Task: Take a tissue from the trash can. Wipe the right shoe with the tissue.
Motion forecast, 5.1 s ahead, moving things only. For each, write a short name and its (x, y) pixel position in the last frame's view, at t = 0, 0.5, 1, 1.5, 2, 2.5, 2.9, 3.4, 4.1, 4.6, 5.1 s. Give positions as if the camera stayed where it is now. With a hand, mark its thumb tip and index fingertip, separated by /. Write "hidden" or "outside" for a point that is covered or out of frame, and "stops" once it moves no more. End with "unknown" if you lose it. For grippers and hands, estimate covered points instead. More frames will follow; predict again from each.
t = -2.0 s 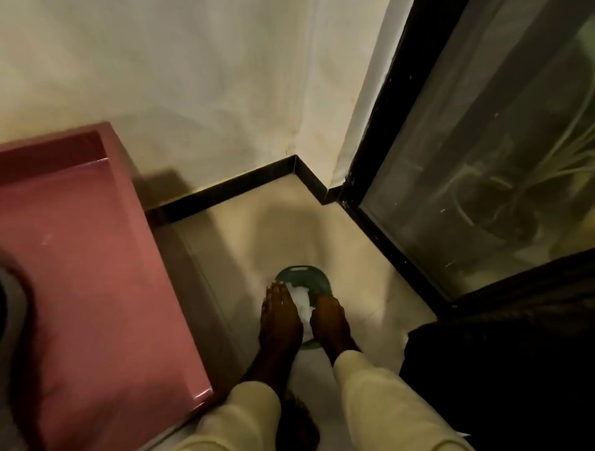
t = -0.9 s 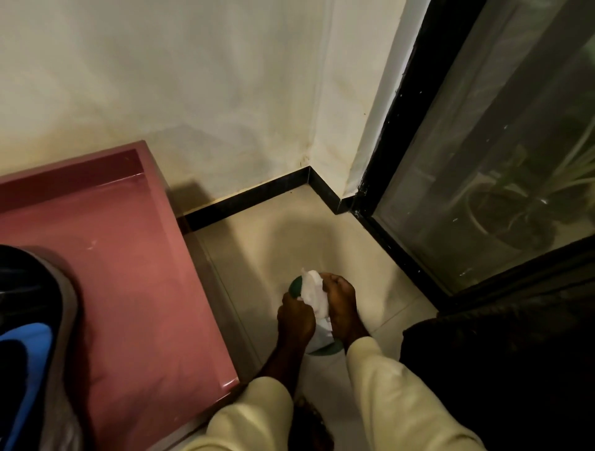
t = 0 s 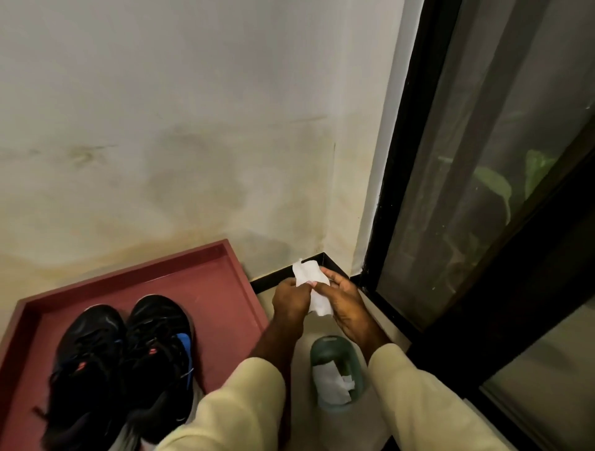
white tissue: (313, 285) (249, 316) (217, 318) (209, 308) (169, 301) (108, 327) (119, 349) (107, 385) (159, 312) (148, 323) (154, 317)
black sneaker with blue swoosh: (163, 367) (163, 367) (163, 367) (174, 367) (169, 345) (157, 323) (153, 321) (157, 324) (170, 334) (172, 334) (171, 340)
left hand: (312, 285)/(304, 283) (242, 308)/(242, 308) (180, 355)/(137, 398) (193, 357)/(174, 363) (139, 322)/(128, 367) (105, 305)/(117, 327) (99, 313)/(124, 329) (101, 313)/(118, 346) (103, 307)/(114, 360) (101, 309)/(102, 362) (132, 333)/(147, 336)
right hand: (310, 284)/(316, 271) (244, 320)/(240, 308) (217, 316)/(221, 302) (208, 306)/(215, 294) (177, 307)/(163, 295) (113, 317)/(99, 297) (130, 333)/(114, 320) (103, 380)/(99, 367) (152, 309)/(150, 301) (144, 310)/(138, 304) (149, 306)/(142, 292)

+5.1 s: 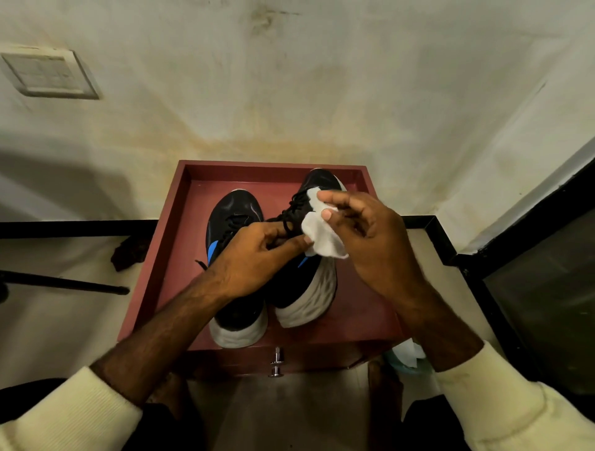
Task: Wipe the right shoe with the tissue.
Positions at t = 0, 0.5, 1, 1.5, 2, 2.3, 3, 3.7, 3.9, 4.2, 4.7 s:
white tissue: (323, 228) (323, 239) (330, 251) (339, 229) (333, 230) (346, 215) (371, 192) (386, 191) (373, 210) (385, 198) (392, 197)
black sneaker with blue swoosh: (307, 251) (309, 253) (305, 236) (320, 208) (319, 205) (321, 199) (332, 188) (338, 185) (339, 193) (335, 195) (341, 194)
left hand: (308, 237)/(312, 245) (306, 245)/(317, 249) (303, 241)/(315, 240) (313, 255)/(322, 244) (309, 255)/(317, 252) (306, 255)/(315, 254) (322, 264)/(327, 243) (324, 257)/(333, 236) (316, 259)/(327, 250) (309, 251)/(313, 250) (322, 261)/(329, 245)
right hand: (325, 215)/(319, 198) (324, 221)/(312, 210) (334, 229)/(328, 213) (345, 214)/(346, 199) (333, 218)/(329, 205) (354, 198)/(352, 186) (389, 181)/(387, 167) (408, 181)/(404, 168) (388, 198)/(381, 187) (392, 193)/(386, 179) (411, 185)/(405, 172)

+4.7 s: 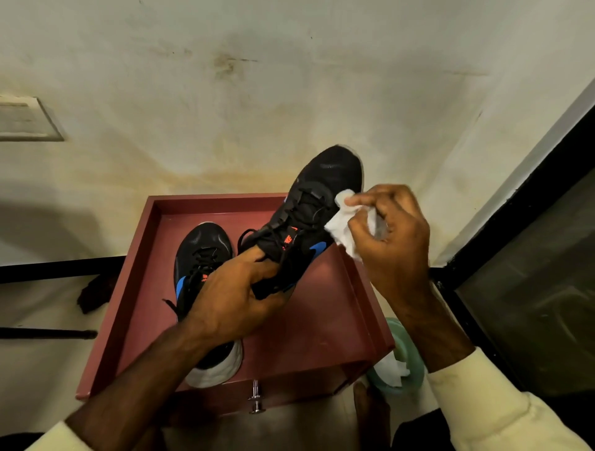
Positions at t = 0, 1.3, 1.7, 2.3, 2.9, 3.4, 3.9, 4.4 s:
white tissue: (349, 223) (370, 203) (360, 227) (325, 255) (324, 284) (372, 219) (388, 209) (380, 214)
black sneaker with blue swoosh: (302, 223) (318, 236) (316, 238) (298, 254) (291, 259) (303, 275) (321, 242) (324, 248)
left hand: (288, 289)/(294, 272) (293, 315)/(293, 300) (299, 304)/(301, 289) (285, 263)/(288, 273) (276, 258)/(274, 268) (284, 284)/(267, 295) (293, 311)/(285, 310) (297, 318)/(300, 306)
right hand: (364, 211)/(358, 200) (377, 204)/(369, 190) (373, 210)/(369, 201) (335, 235)/(326, 223) (318, 268)/(308, 258) (376, 204)/(372, 193) (395, 188)/(394, 177) (388, 199)/(383, 188)

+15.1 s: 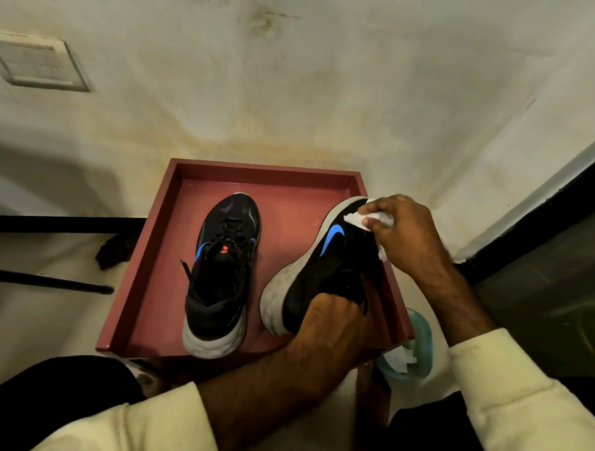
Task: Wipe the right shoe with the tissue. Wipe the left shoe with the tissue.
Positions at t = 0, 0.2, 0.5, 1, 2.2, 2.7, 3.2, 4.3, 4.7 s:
white tissue: (369, 221) (362, 230) (390, 228) (378, 232) (337, 214) (342, 225) (272, 259) (203, 285) (228, 250)
black sneaker with blue swoosh: hidden (318, 269) (317, 255) (325, 258) (324, 263) (313, 286) stops
black sneaker with blue swoosh: (221, 275) (221, 275) (221, 275) (221, 275) (221, 275) (221, 275) (221, 274) (217, 236) (231, 248)
right hand: (370, 217)/(364, 209) (362, 231)/(358, 218) (390, 226)/(387, 217) (380, 225)/(375, 215) (350, 226)/(345, 222) (353, 223)/(345, 197) (283, 250)/(265, 241) (222, 290)/(212, 274) (232, 258)/(223, 242)

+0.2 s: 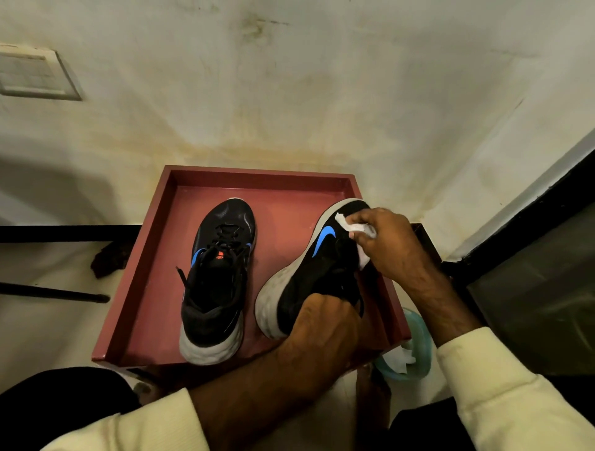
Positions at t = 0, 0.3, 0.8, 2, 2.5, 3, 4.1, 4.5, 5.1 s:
white tissue: (357, 232) (385, 229) (373, 234) (332, 216) (337, 227) (267, 263) (199, 291) (223, 256) (265, 217)
black sneaker with blue swoosh: (314, 272) (313, 258) (321, 261) (320, 266) (309, 289) stops
black sneaker with blue swoosh: (218, 281) (218, 281) (218, 281) (218, 281) (218, 281) (217, 279) (212, 241) (226, 253) (235, 268)
left hand: (330, 317)/(324, 321) (331, 303)/(332, 290) (338, 300)/(335, 281) (341, 299)/(328, 285) (237, 246)/(246, 222) (211, 258)/(237, 233) (179, 235)/(206, 203) (191, 237)/(203, 195) (204, 244)/(224, 210)
right hand: (357, 233)/(352, 220) (385, 227)/(381, 219) (375, 227)/(369, 217) (345, 228)/(340, 224) (348, 225)/(339, 200) (279, 254)/(260, 245) (218, 296)/(207, 280) (227, 264)/(218, 248) (265, 217)/(261, 205)

